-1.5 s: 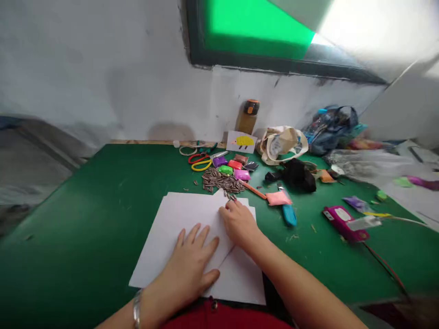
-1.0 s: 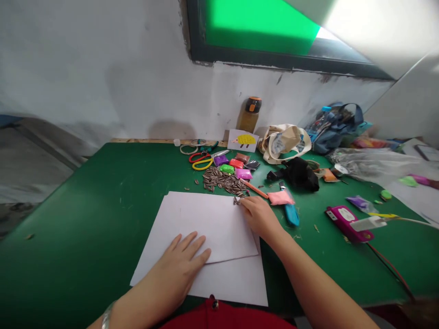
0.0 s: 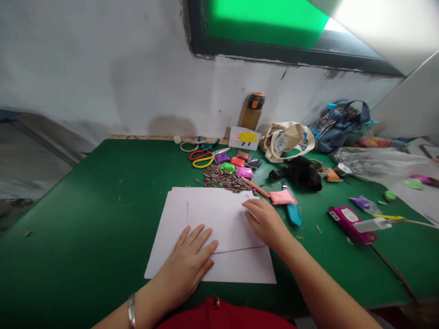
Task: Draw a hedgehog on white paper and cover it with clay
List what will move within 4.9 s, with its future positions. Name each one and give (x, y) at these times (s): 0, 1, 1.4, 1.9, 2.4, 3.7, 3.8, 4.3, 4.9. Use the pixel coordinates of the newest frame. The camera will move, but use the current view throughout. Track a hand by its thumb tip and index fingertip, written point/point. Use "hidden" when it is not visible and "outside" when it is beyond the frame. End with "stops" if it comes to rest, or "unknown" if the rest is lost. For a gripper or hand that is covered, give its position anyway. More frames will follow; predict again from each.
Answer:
blue utility knife: (292, 210) (292, 210) (292, 210) (291, 203) (290, 198) (286, 242) (283, 245) (284, 243) (283, 229)
peach-pink clay packet: (283, 197) (283, 197) (283, 197) (277, 188) (280, 201) stops
left hand: (208, 257)/(218, 245) (217, 248)/(222, 227) (219, 244)/(226, 225) (219, 245)/(226, 226) (222, 247)/(227, 225) (228, 243)/(232, 222) stops
right hand: (248, 212)/(240, 205) (279, 203)/(272, 198) (257, 190)/(254, 191) (275, 188)/(272, 185) (291, 204)/(298, 186) (292, 252)/(282, 234) (290, 254)/(280, 236) (290, 253)/(280, 234) (285, 238)/(282, 222)

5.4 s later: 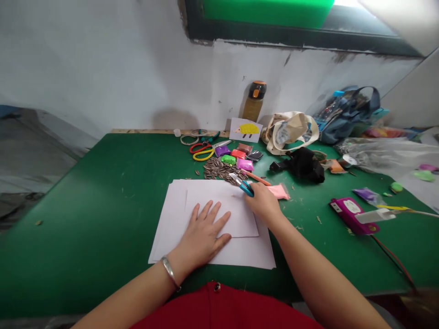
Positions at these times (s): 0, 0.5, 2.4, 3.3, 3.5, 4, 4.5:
blue utility knife: (243, 186) (243, 182) (261, 184) (273, 209) (267, 210) (266, 211) (273, 218)
left hand: (228, 234)/(231, 214) (228, 234)/(231, 213) (221, 190)/(215, 173) (235, 228)/(239, 206) (241, 222)/(247, 201) (245, 219)/(251, 200) (246, 222)/(249, 201)
right hand: (249, 194)/(248, 194) (249, 190)/(246, 189) (248, 191)/(246, 184) (260, 213)/(253, 203) (257, 216)/(250, 204) (255, 216)/(254, 215) (268, 223)/(269, 208)

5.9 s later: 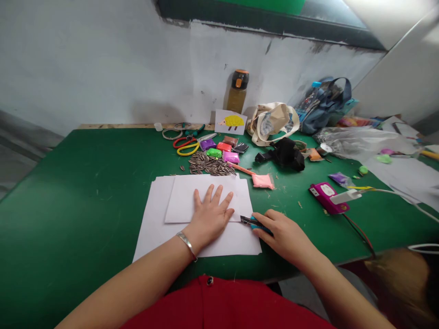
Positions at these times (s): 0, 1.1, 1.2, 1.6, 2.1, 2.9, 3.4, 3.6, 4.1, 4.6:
blue utility knife: (257, 224) (250, 228) (249, 228) (241, 228) (237, 218) (228, 223) (225, 223) (226, 224) (222, 225) (211, 225)
right hand: (256, 229)/(252, 217) (250, 233)/(248, 220) (249, 233)/(247, 220) (242, 232)/(241, 220) (237, 222)/(236, 211) (234, 229)/(231, 218) (230, 229)/(226, 219) (233, 231)/(229, 221) (229, 232)/(223, 225) (219, 232)/(214, 226)

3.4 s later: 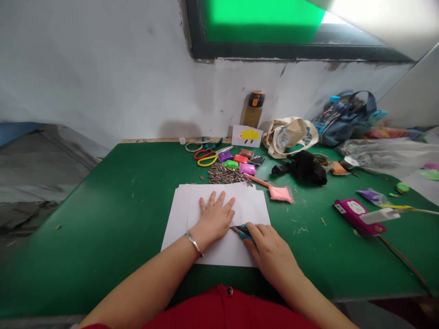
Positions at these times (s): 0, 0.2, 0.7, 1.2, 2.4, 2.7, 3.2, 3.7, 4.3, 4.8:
blue utility knife: (244, 232) (245, 234) (241, 234) (230, 233) (223, 236) (218, 236) (215, 237) (208, 241) (216, 240) (228, 245)
left hand: (232, 212)/(234, 200) (228, 213)/(231, 202) (228, 212)/(231, 201) (227, 212)/(231, 201) (227, 212)/(231, 201) (225, 211)/(231, 201) (224, 211)/(231, 202) (223, 211)/(230, 202) (220, 210)/(223, 205) (220, 227)/(215, 225)
right hand: (249, 239)/(245, 229) (252, 241)/(247, 231) (247, 242)/(242, 234) (238, 240)/(233, 235) (229, 241)/(224, 235) (227, 241)/(221, 237) (224, 241)/(217, 239) (217, 245)/(209, 238) (226, 249)/(219, 241) (239, 253)/(231, 242)

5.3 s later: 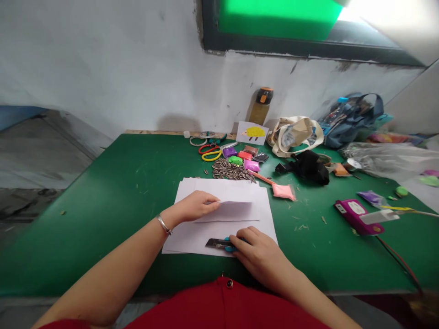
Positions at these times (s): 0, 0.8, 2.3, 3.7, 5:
folded white paper: (225, 199) (224, 199) (231, 172) (226, 202) (227, 208)
blue utility knife: (226, 244) (272, 193) (288, 196) stops
right hand: (238, 251)/(230, 241) (276, 200)/(274, 193) (262, 190)/(255, 186) (245, 193)/(242, 197) (250, 189)/(248, 192)

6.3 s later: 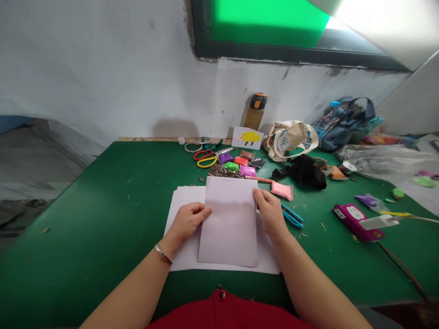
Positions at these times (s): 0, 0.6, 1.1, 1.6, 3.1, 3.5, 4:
folded white paper: (230, 220) (230, 215) (229, 213) (230, 223) (224, 211) (226, 204) (224, 202)
left hand: (212, 209)/(207, 219) (209, 209)/(206, 217) (209, 207)/(207, 214) (207, 205)/(209, 203) (207, 205)/(204, 209) (207, 202)/(209, 208) (211, 209)/(203, 213)
right hand: (256, 191)/(258, 205) (246, 207)/(241, 207) (246, 210)/(241, 204) (250, 211)/(248, 207) (248, 203)/(244, 210) (246, 204)/(249, 214) (244, 208)/(242, 214)

